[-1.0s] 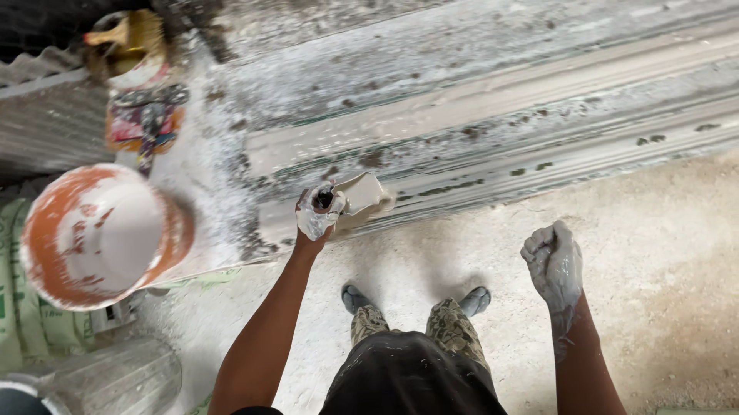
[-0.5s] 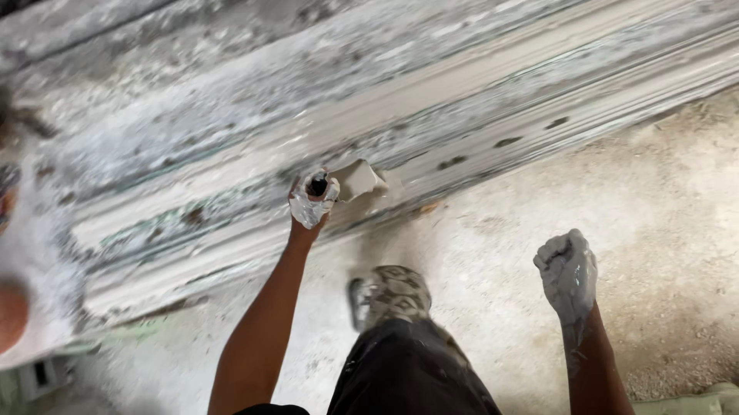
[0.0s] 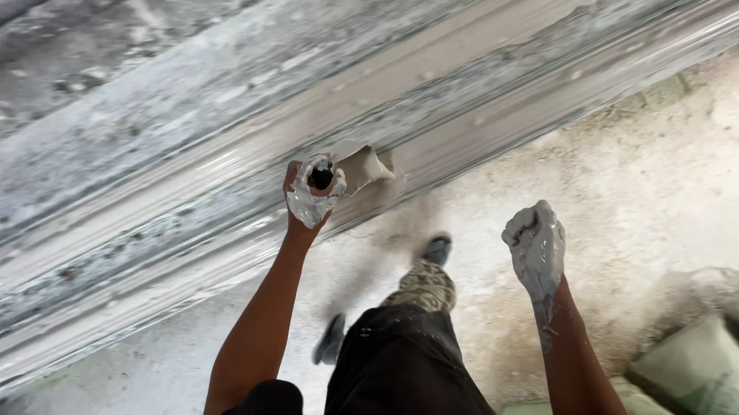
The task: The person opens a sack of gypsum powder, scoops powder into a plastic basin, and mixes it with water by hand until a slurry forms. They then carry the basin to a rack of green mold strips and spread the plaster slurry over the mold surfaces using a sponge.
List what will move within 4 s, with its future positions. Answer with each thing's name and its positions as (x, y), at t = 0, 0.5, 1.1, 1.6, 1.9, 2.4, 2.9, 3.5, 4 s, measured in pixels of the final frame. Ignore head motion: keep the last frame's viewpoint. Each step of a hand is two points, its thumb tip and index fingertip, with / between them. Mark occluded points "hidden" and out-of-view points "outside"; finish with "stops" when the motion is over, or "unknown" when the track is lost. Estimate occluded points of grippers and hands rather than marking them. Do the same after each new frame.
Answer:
plaster-coated scraper with black handle: (346, 172) (568, 54) outside outside outside (470, 106) (251, 216) (14, 323) outside
left hand: (341, 179)/(328, 163) (570, 53)/(550, 43) outside outside (685, 0)/(656, 8) (482, 105)/(454, 109) (282, 216)/(242, 215) outside outside
right hand: (540, 203)/(537, 227) outside outside (730, 8)/(706, 16) outside outside (365, 107)/(362, 113) (129, 200)/(144, 212) outside/(13, 318)

